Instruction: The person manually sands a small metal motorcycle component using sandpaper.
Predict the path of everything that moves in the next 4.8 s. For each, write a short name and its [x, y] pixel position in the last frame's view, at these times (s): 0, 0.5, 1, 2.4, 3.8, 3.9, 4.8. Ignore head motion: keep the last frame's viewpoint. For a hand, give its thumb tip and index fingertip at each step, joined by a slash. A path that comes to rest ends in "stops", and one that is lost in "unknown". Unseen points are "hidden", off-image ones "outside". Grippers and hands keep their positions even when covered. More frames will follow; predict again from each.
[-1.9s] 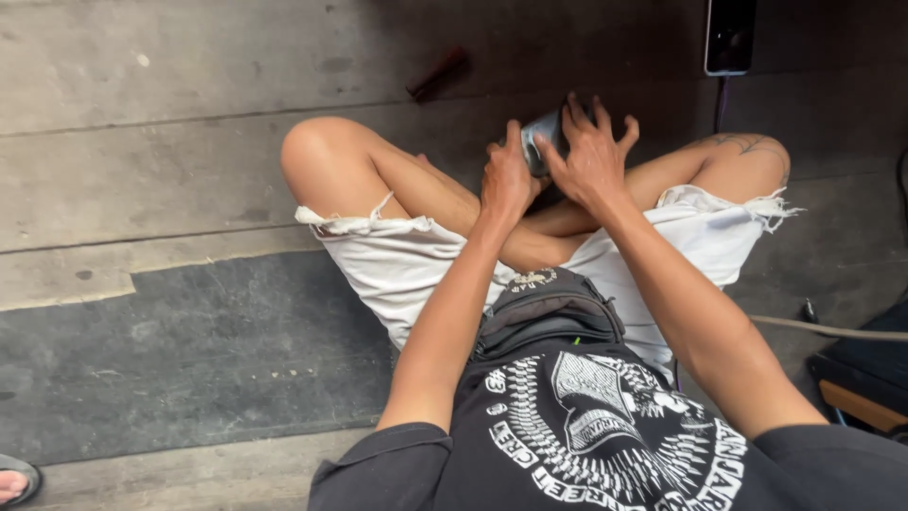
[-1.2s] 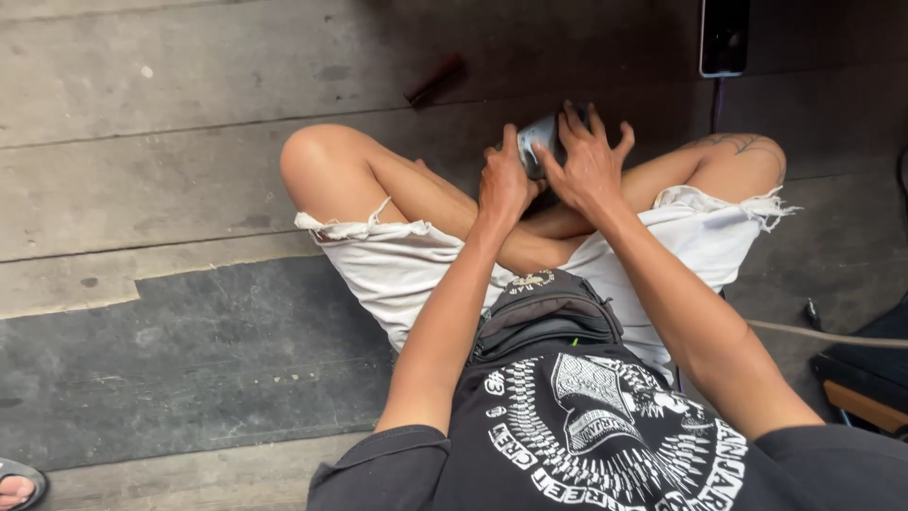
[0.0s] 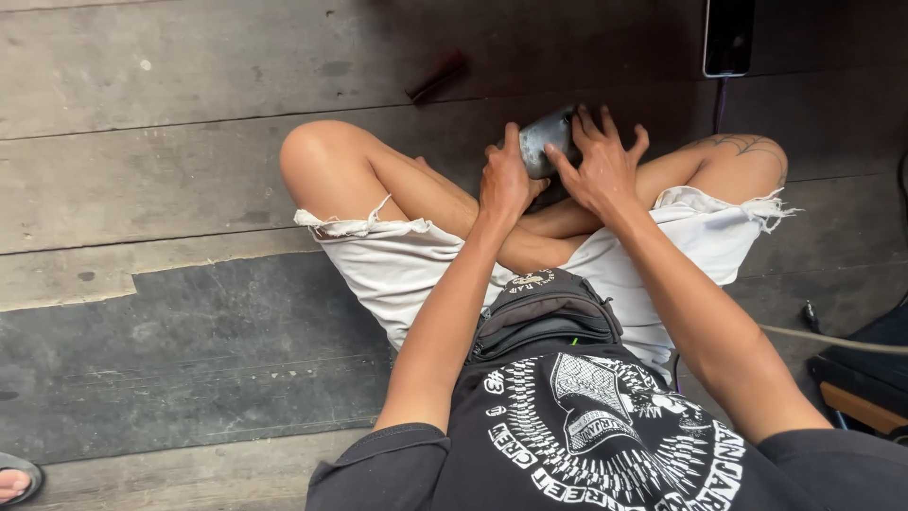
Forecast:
small dark sandpaper piece: [576, 131] [578, 127] [573, 119] [570, 117] [559, 134] [558, 132] [564, 137]
right hand: [548, 146]/[574, 119] [553, 149]/[578, 122] [548, 139]/[570, 114] [559, 137]/[564, 117] [536, 171]/[562, 119] [536, 160]/[560, 115] [534, 183]/[558, 140]

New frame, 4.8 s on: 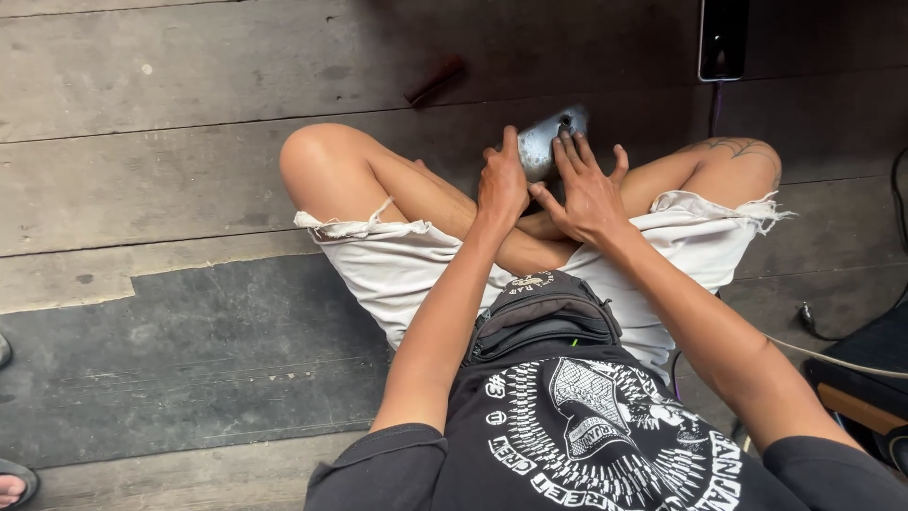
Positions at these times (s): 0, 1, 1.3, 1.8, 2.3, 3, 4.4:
small dark sandpaper piece: [563, 139] [556, 130] [559, 131] [568, 141] [565, 135] [574, 151] [583, 136]
right hand: [533, 185]/[558, 142] [531, 152]/[556, 112] [534, 152]/[559, 112] [543, 174]/[569, 130] [540, 153]/[575, 111] [571, 166]/[567, 151] [578, 126]/[600, 130]

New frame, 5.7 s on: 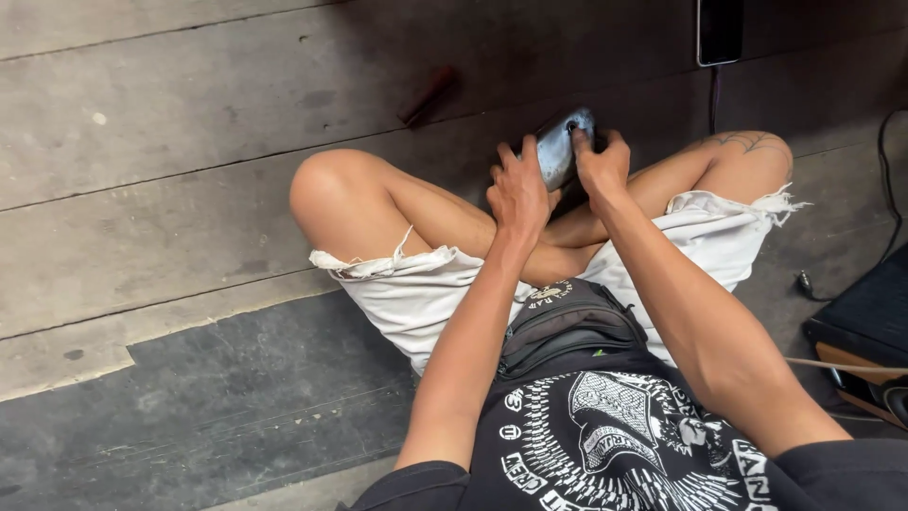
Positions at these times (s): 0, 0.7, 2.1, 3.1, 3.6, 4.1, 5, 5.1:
small dark sandpaper piece: [590, 139] [583, 144] [585, 121] [592, 136] [587, 143] [582, 124] [581, 135] [580, 132]
right hand: [578, 130]/[597, 130] [566, 139]/[597, 134] [581, 108]/[612, 124] [577, 150]/[575, 126] [574, 161]/[580, 135] [565, 146]/[577, 117] [561, 159]/[577, 128] [560, 161]/[576, 129]

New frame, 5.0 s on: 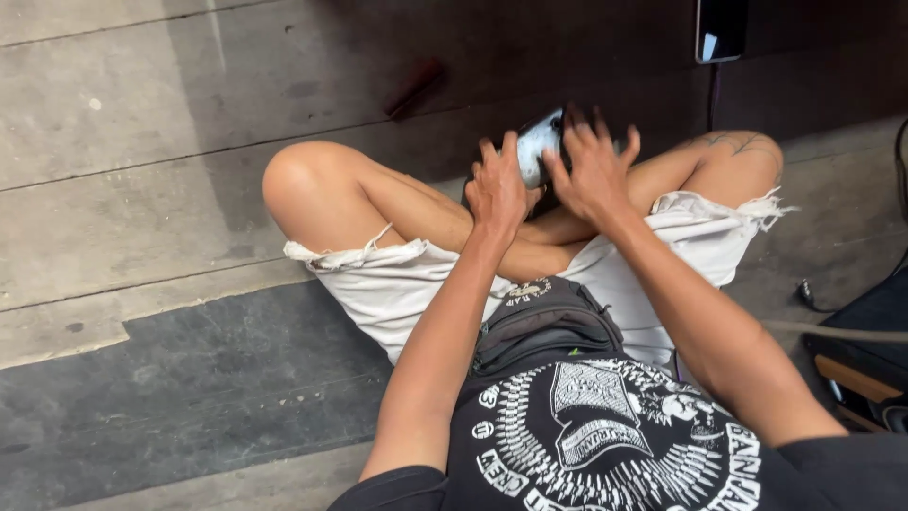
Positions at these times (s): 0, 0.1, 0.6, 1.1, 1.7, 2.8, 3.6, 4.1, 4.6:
small dark sandpaper piece: [569, 128] [568, 125] [559, 151] [572, 149] [585, 127] [572, 149] [571, 140] [572, 132] [557, 141]
left hand: [533, 193]/[511, 140] [534, 190]/[510, 137] [517, 188]/[505, 137] [527, 184]/[513, 139] [544, 191]/[519, 141] [525, 185]/[510, 134] [528, 184]/[509, 133] [535, 190]/[510, 137] [517, 174]/[509, 136]
right hand: [549, 153]/[565, 120] [547, 155]/[564, 122] [537, 174]/[556, 141] [546, 169]/[568, 142] [557, 145]/[583, 124] [541, 172]/[567, 148] [547, 145]/[576, 127] [547, 138]/[574, 118] [528, 169]/[556, 139]

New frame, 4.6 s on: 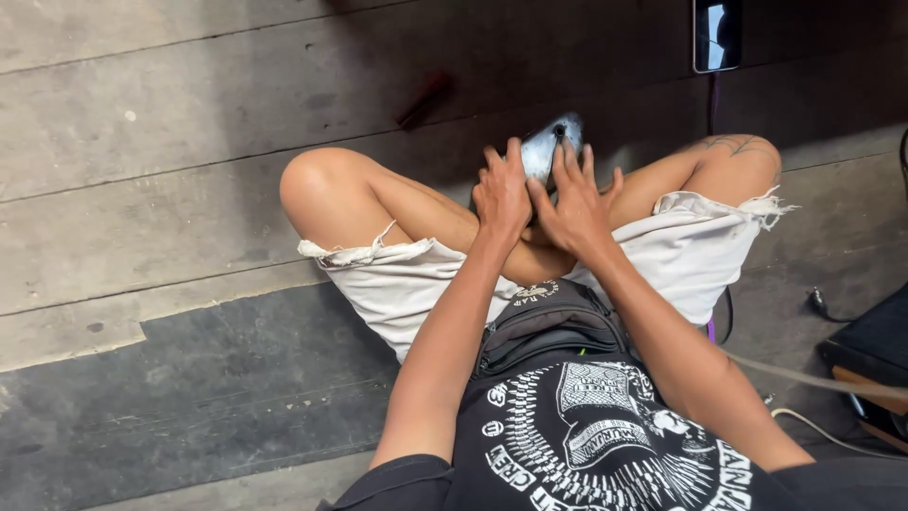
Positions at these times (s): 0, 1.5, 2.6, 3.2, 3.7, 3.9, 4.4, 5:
left hand: [521, 185]/[513, 149] [527, 182]/[520, 153] [534, 198]/[518, 153] stops
right hand: [531, 180]/[559, 152] [506, 189]/[531, 154] [539, 166]/[566, 142] [539, 176]/[563, 147] [542, 182]/[557, 155] [542, 173]/[557, 150] stops

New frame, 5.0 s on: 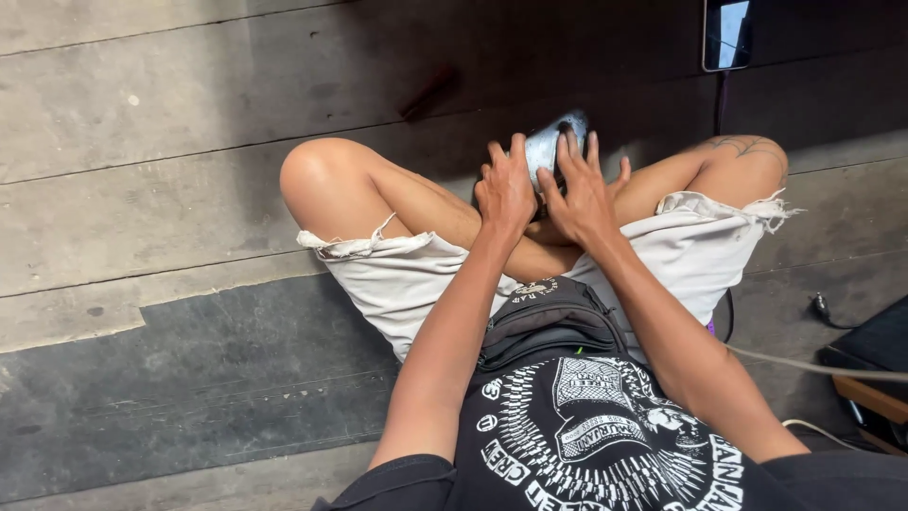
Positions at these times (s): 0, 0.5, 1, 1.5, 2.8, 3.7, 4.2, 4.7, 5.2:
small dark sandpaper piece: [562, 149] [569, 139] [565, 150] [564, 154] [559, 147] [555, 150] [562, 139] [572, 133] [565, 153]
left hand: [529, 194]/[518, 146] [539, 199]/[521, 145] [540, 200]/[519, 147] [540, 198]/[518, 147] [539, 200]/[519, 147] [516, 179]/[518, 148] [517, 181]/[520, 144] [537, 203]/[520, 150] [536, 200]/[522, 147]
right hand: [541, 168]/[561, 139] [544, 157]/[567, 129] [551, 171]/[562, 143] [555, 164]/[568, 136] [556, 155]/[550, 142] [530, 173]/[558, 141] [534, 162]/[563, 129] [562, 139]/[567, 119] [552, 172]/[562, 143]

